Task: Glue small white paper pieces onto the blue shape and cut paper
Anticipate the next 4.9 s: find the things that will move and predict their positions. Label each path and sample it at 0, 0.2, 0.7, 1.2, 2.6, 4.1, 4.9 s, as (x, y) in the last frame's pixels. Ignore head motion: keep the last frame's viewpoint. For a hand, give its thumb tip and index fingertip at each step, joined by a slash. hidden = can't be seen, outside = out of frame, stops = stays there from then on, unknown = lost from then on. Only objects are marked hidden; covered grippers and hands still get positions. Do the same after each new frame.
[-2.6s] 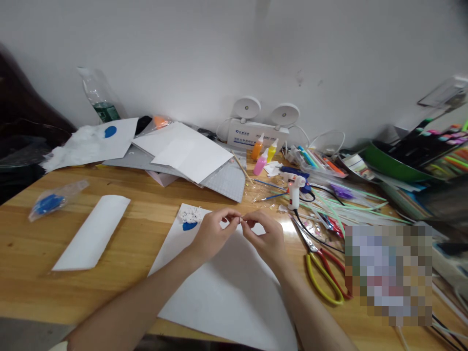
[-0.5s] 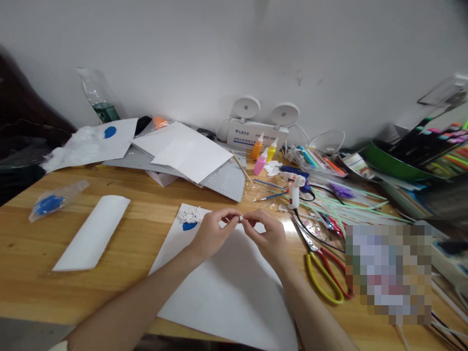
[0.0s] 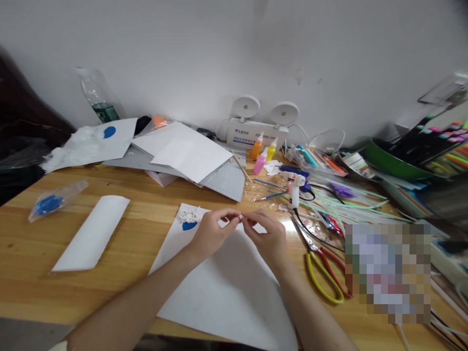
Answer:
small white paper wad: (241, 217) (241, 218) (242, 218) (242, 218) (243, 219) (245, 229) (235, 211)
white hot glue gun: (295, 187) (295, 187) (295, 187) (295, 187) (295, 187) (295, 187) (304, 178)
left hand: (238, 218)/(242, 217) (239, 218)/(242, 217) (240, 218)/(241, 217) (241, 219)/(243, 217) (244, 221)/(245, 218) (243, 231)/(245, 234) (234, 211)/(234, 213)
right hand: (247, 220)/(242, 218) (247, 221)/(242, 221) (247, 222)/(246, 222) (247, 221)/(246, 222) (247, 221)/(245, 222) (248, 232)/(245, 236) (296, 184)/(296, 186)

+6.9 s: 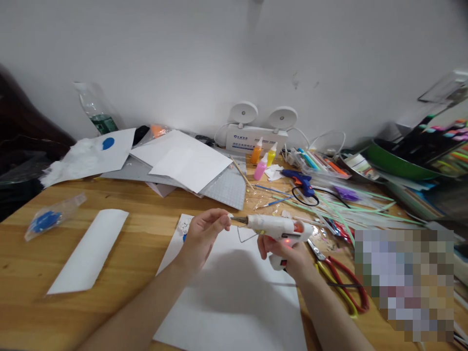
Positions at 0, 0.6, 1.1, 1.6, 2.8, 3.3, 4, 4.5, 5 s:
small white paper wad: (230, 216) (229, 217) (230, 217) (229, 218) (227, 217) (231, 220) (207, 202) (171, 236) (178, 231)
white hot glue gun: (282, 232) (282, 231) (282, 231) (282, 231) (291, 215) (300, 188) (300, 197) stops
left hand: (228, 216)/(228, 215) (228, 217)/(228, 215) (227, 218)/(229, 217) (227, 218)/(228, 217) (223, 216)/(226, 217) (229, 220)/(230, 220) (202, 206)/(204, 204) (171, 238)/(175, 239) (176, 234)/(179, 236)
right hand: (266, 243)/(269, 253) (266, 243)/(269, 252) (267, 241)/(268, 250) (267, 242)/(270, 251) (275, 223)/(277, 233) (290, 191)/(291, 195) (297, 200)/(301, 208) (232, 227)/(236, 234) (234, 227)/(238, 234)

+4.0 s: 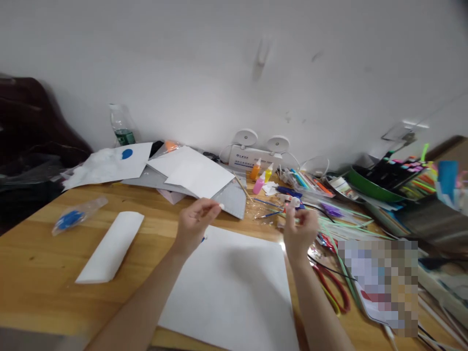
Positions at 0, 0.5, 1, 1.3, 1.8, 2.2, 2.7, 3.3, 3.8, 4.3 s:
small white paper wad: (222, 206) (186, 236) (189, 233) (190, 232) (192, 232) (192, 232) (191, 232) (192, 231) (192, 231) hidden
left hand: (219, 208)/(219, 208) (187, 236)/(188, 239) (188, 235)/(190, 238) (189, 234)/(190, 238) (192, 235)/(192, 239) (192, 236)/(192, 237) (191, 232)/(190, 234) (195, 233)/(189, 233) (194, 235)/(188, 232) (210, 238)/(216, 218)
right hand: (289, 210)/(292, 217) (236, 231)/(240, 237) (238, 231)/(241, 237) stops

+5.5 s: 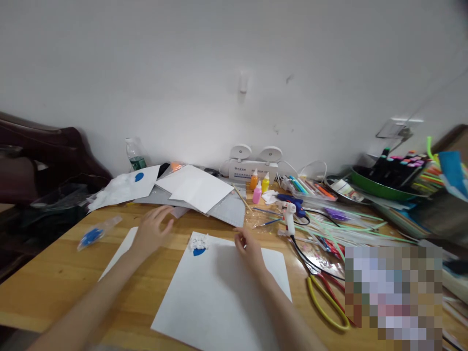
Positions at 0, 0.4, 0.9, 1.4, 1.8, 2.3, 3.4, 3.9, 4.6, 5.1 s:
white tissue sheet: (186, 191) (185, 193) (192, 233) (227, 277) (238, 273) (230, 266) (231, 271) (225, 275) (213, 246) (221, 249)
scissors with yellow and red handles: (318, 288) (318, 288) (318, 288) (318, 288) (318, 288) (313, 287) (267, 251) (288, 255) (257, 279) (261, 281)
left hand: (170, 221)/(174, 209) (180, 209)/(188, 202) (189, 218)/(190, 216) (220, 238)/(226, 242) (241, 262)/(243, 258) (232, 258)/(241, 255) (228, 268)/(237, 262) (213, 266)/(214, 248) (210, 245)/(221, 234) (217, 249)/(230, 242)
right hand: (238, 238)/(233, 232) (238, 237)/(233, 235) (241, 233)/(235, 229) (237, 250)/(238, 256) (267, 258)/(267, 265) (328, 303)/(320, 294) (251, 241)/(260, 248) (288, 243)/(266, 245) (251, 287)/(248, 274) (246, 288)/(260, 300)

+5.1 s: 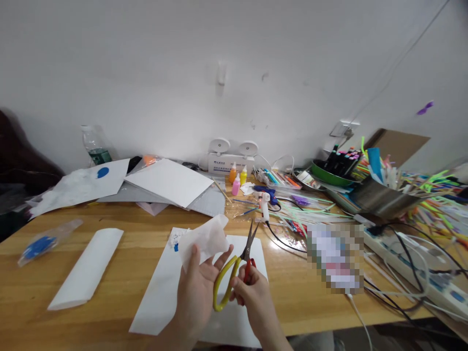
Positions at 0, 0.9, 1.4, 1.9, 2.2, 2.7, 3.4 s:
white tissue sheet: (205, 240) (212, 180) (209, 183) (215, 189) (218, 192) (221, 193) (222, 193)
scissors with yellow and red handles: (242, 265) (246, 226) (238, 227) (231, 228) (232, 227) (234, 227) (236, 226)
left hand: (200, 241)/(212, 233) (207, 181)/(203, 170) (206, 181)/(207, 174) (214, 186)/(214, 179) (216, 188)/(218, 182) (219, 190)/(227, 186) (222, 189)/(228, 185)
right hand: (228, 274)/(241, 282) (236, 225)/(231, 226) unknown

